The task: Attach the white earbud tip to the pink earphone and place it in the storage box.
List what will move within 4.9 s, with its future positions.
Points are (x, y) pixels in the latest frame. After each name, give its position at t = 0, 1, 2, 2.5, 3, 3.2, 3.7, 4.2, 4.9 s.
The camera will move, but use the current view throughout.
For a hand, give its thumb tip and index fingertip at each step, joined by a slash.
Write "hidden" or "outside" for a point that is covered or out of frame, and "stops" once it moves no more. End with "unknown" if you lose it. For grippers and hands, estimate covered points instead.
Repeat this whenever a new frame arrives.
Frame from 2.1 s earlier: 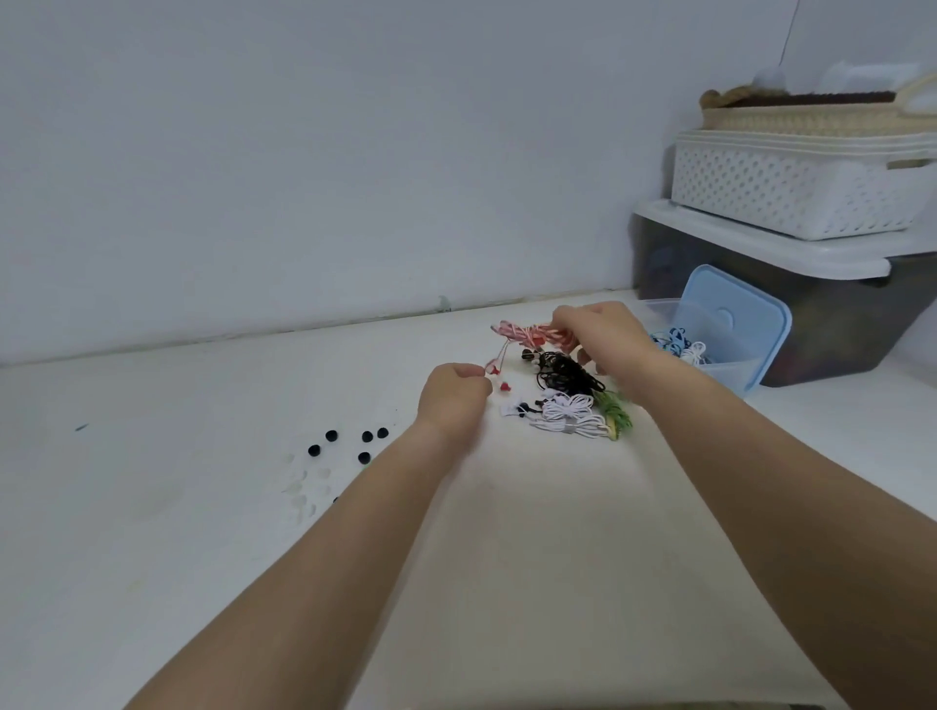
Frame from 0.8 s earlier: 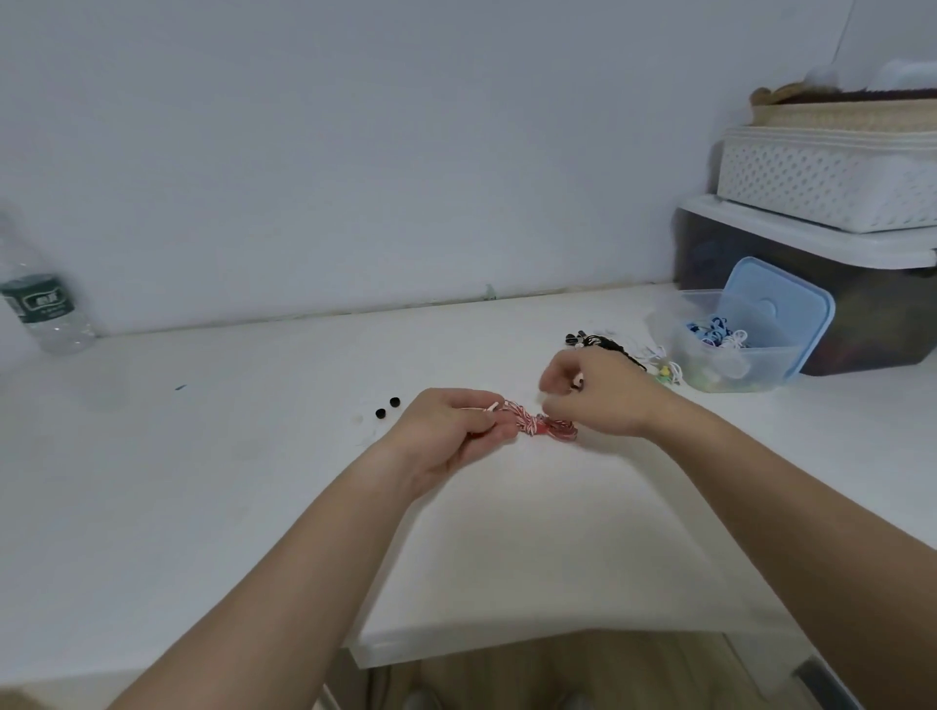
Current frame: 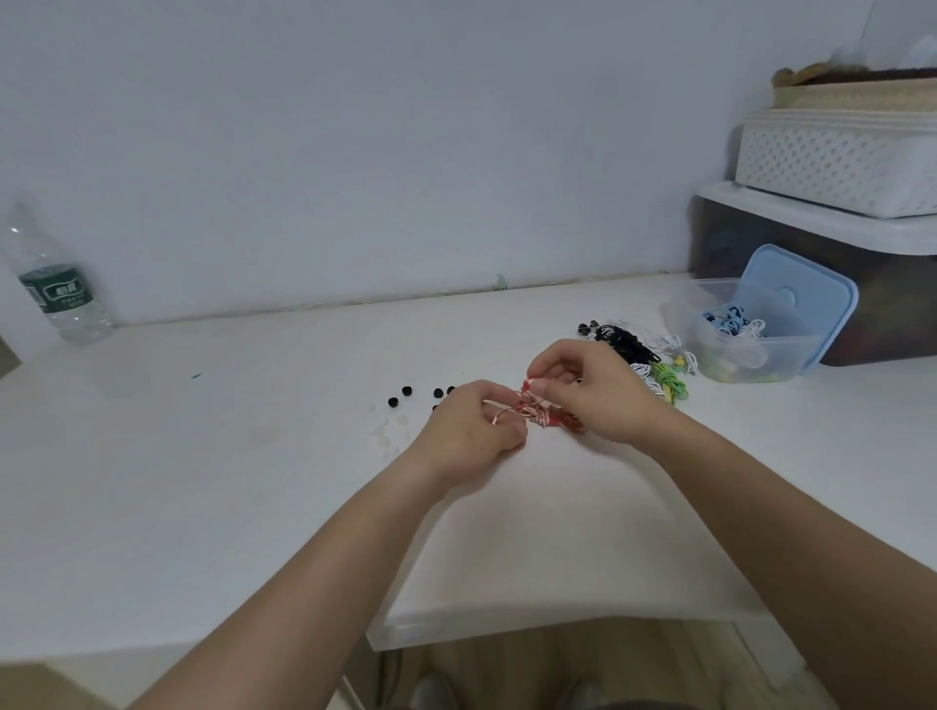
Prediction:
pink earphone with bundled cord: (545, 416) (499, 405) (504, 402) stops
left hand: (529, 430)/(517, 409) (408, 416)/(413, 409) (476, 354)/(477, 341) (477, 358)/(478, 342) (472, 361)/(475, 343) (471, 361)/(475, 345) (483, 358)/(482, 348) stops
right hand: (533, 385)/(531, 380) (469, 361)/(459, 357) (489, 356)/(483, 350) stops

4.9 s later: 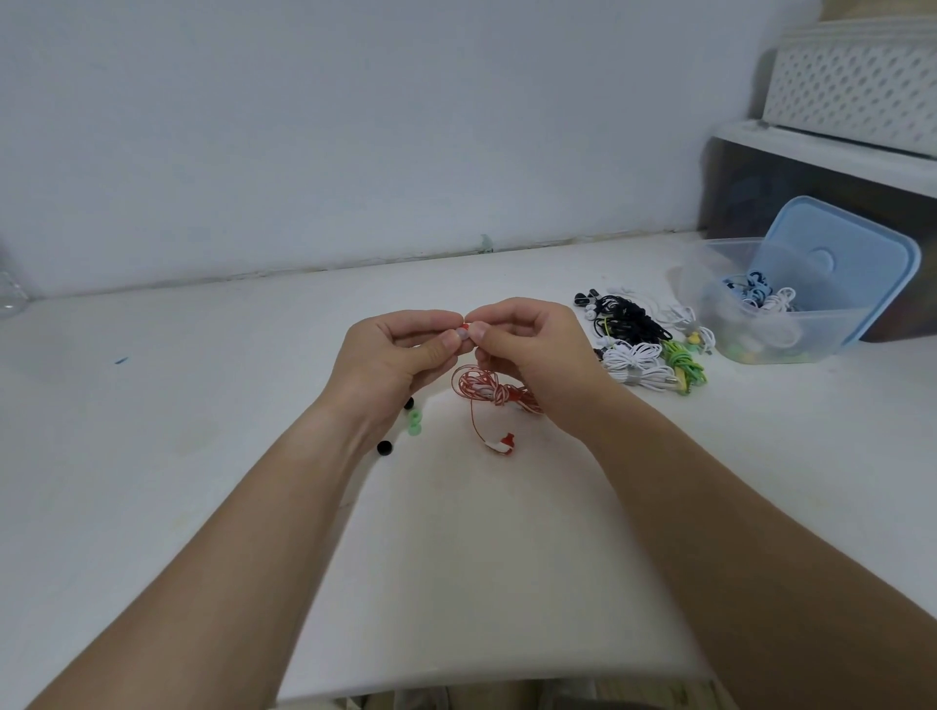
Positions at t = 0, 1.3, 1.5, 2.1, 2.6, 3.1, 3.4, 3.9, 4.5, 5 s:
pink earphone with bundled cord: (492, 389) (476, 392) (469, 391) (465, 389) (458, 390) (486, 393) (487, 394) stops
white earbud tip: (463, 334) (470, 354) (466, 363) hidden hidden hidden hidden hidden hidden hidden
left hand: (457, 338)/(459, 320) (368, 422)/(376, 422) (377, 430)/(379, 432) (376, 374)/(382, 366) (417, 359)/(412, 343) (420, 340)/(431, 327) (427, 342)/(435, 323) (436, 343)/(435, 323) (444, 347)/(440, 324) (443, 349)/(437, 328)
right hand: (473, 334)/(468, 326) (468, 360)/(456, 347) (466, 370)/(451, 361) (462, 424)/(485, 409) (465, 395)/(456, 384) (484, 347)/(452, 329) (488, 337)/(454, 320) (477, 329)/(469, 312) (472, 331)/(465, 316) (470, 334)/(463, 319)

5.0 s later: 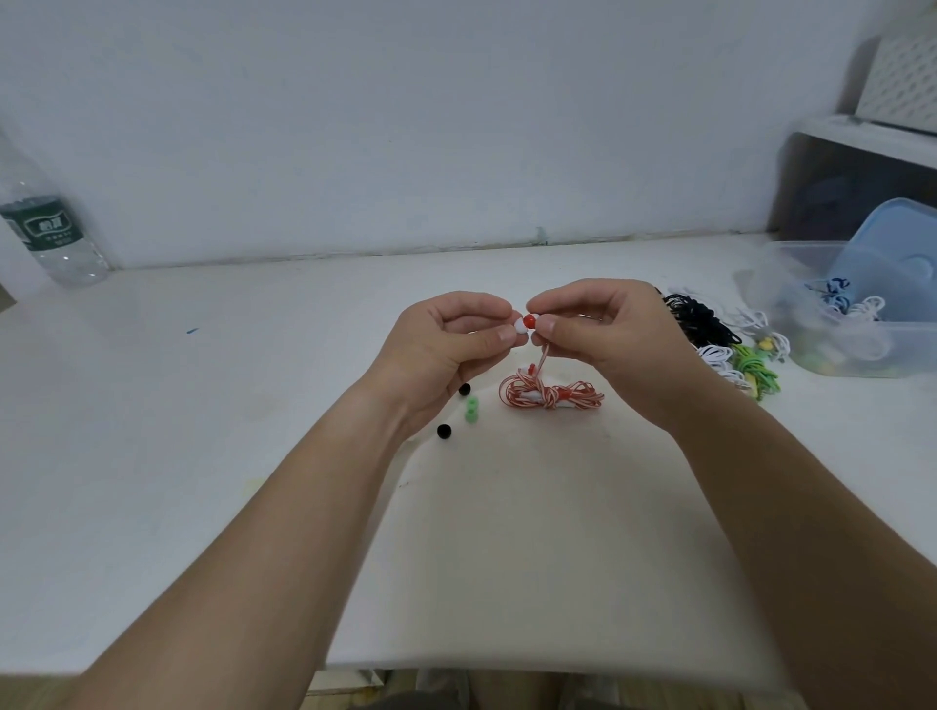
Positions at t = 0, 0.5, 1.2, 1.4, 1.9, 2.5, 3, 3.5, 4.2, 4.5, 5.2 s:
pink earphone with bundled cord: (549, 392) (549, 392) (550, 393) (550, 392) (548, 392) (549, 393) (550, 393) (549, 403) (539, 401) (566, 331) (916, 244)
left hand: (511, 338)/(508, 315) (516, 335)/(512, 315) (516, 333)/(512, 311) (519, 336)/(514, 315) (518, 334)/(514, 314) (519, 334)/(515, 314) (515, 329)/(513, 313) (521, 325)/(523, 311) (500, 337)/(515, 320) (525, 313)/(535, 293) (871, 251)/(843, 248)
right hand: (539, 324)/(534, 309) (537, 329)/(529, 314) (535, 326)/(529, 312) (533, 329)/(529, 312) (535, 329)/(533, 314) (537, 331)/(532, 316) (542, 330)/(531, 314) (531, 332)/(531, 319) (532, 413)/(513, 395) (557, 348)/(559, 329) (885, 238)/(907, 227)

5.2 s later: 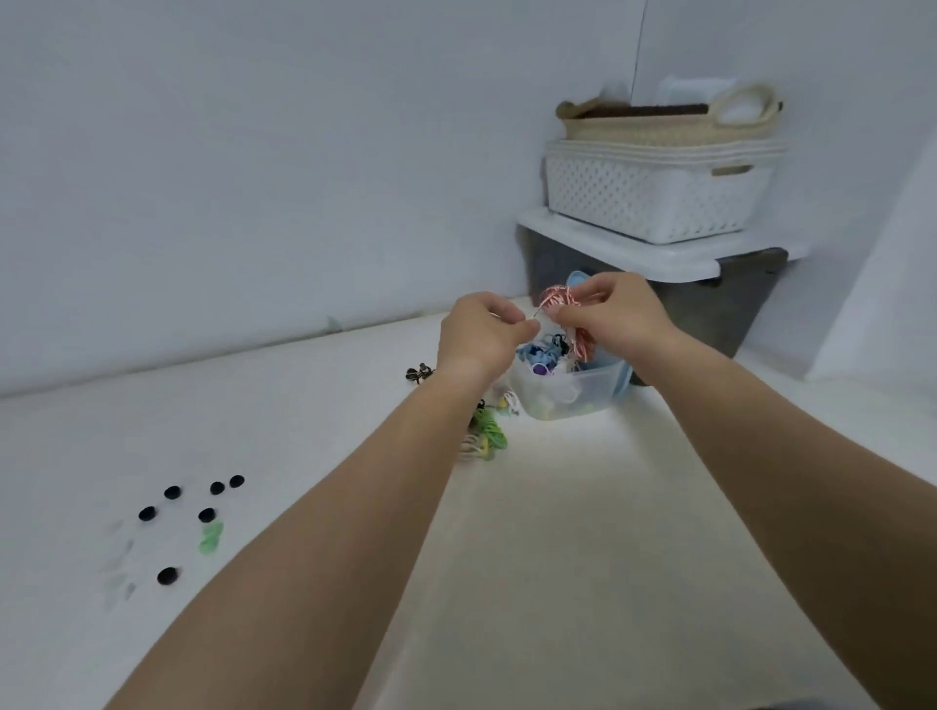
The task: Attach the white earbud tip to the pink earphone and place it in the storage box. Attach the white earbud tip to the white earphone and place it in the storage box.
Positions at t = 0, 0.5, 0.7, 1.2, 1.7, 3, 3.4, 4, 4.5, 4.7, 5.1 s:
pink earphone with bundled cord: (565, 313) (562, 359) stops
white earphone with bundled cord: (453, 425) (453, 425) (453, 425) (432, 438) (421, 408) (341, 438) (356, 511) (368, 505) (304, 455) (271, 455) (281, 466)
left hand: (540, 322)/(522, 322) (481, 348)/(491, 350) (418, 398)/(445, 396) (397, 461)/(411, 430) (405, 469)/(403, 429) (273, 466)/(281, 461) (319, 487)/(316, 484) (313, 488)/(302, 485) (81, 499)/(103, 495) (105, 514)/(113, 509) (110, 506)/(109, 510)
right hand: (546, 311)/(562, 300) (523, 321)/(515, 331) (477, 390)/(464, 386) (444, 425)/(437, 429) (424, 408)/(427, 416) (330, 430)/(333, 432) (334, 495)/(323, 467) (331, 466)/(314, 455) (294, 422)/(265, 429) (261, 431)/(250, 423) (261, 432)/(247, 435)

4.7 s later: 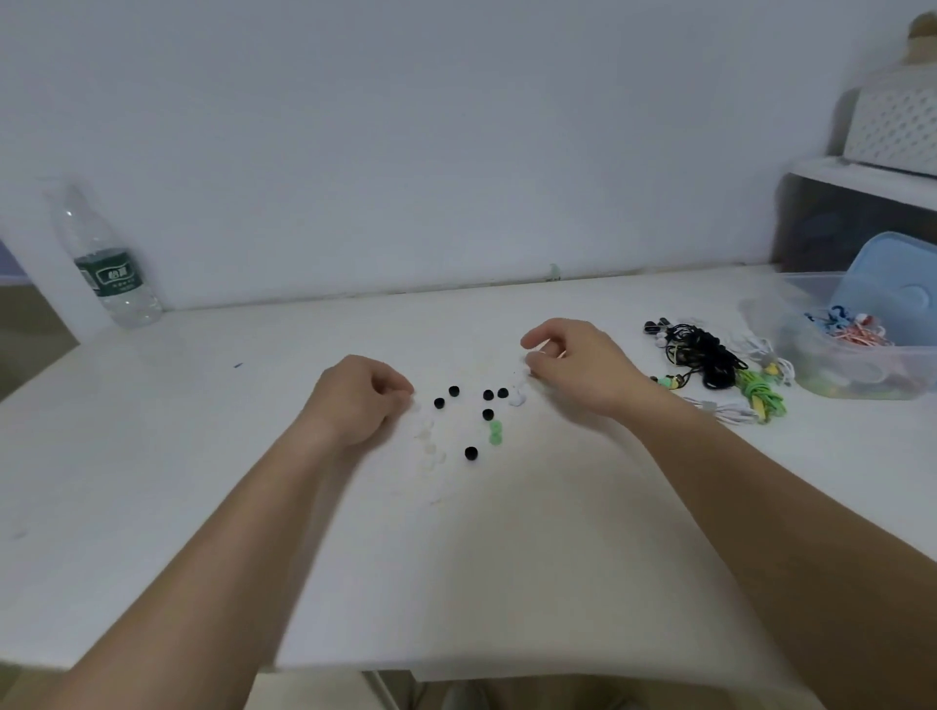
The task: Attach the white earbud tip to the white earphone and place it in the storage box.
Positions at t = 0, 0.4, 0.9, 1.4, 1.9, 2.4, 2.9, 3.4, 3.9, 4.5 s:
white earphone with bundled cord: (534, 378) (548, 388) (560, 392) (559, 394) (554, 398) (555, 400) (554, 401) (557, 405) (545, 412) (554, 400)
white earbud tip: hidden hidden hidden hidden (518, 353) (520, 354) (523, 355) (526, 359) (527, 358) (535, 340)
left hand: (408, 398)/(414, 396) (412, 392)/(414, 395) (508, 352)/(503, 339) (505, 363)/(513, 347) (512, 365)/(516, 348) (513, 365)/(515, 345) (518, 362)/(515, 349) (516, 365)/(517, 354) (518, 364)/(519, 351) (512, 347)/(519, 339)

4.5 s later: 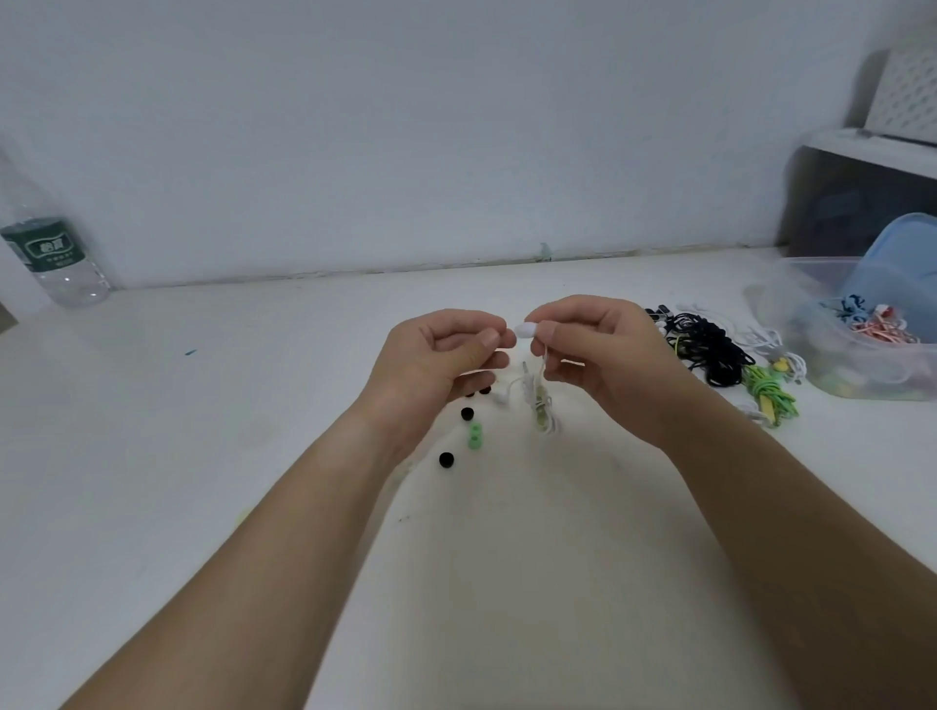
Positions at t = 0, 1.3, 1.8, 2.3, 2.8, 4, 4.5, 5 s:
white earphone with bundled cord: (542, 401) (559, 400) (562, 404) (525, 413) (523, 417) (547, 402) stops
left hand: (494, 339)/(503, 330) (512, 362)/(510, 341) (491, 350)/(490, 339) (366, 419)/(379, 414) (390, 430)/(384, 418) (481, 356)/(477, 329) (483, 356)/(477, 332) (495, 361)/(488, 337)
right hand: (532, 336)/(525, 331) (557, 362)/(553, 370) (520, 353)/(514, 348) (493, 379)/(482, 376) (493, 384)/(482, 380) (512, 341)/(510, 338) (514, 343)/(511, 338) (513, 349)/(505, 346)

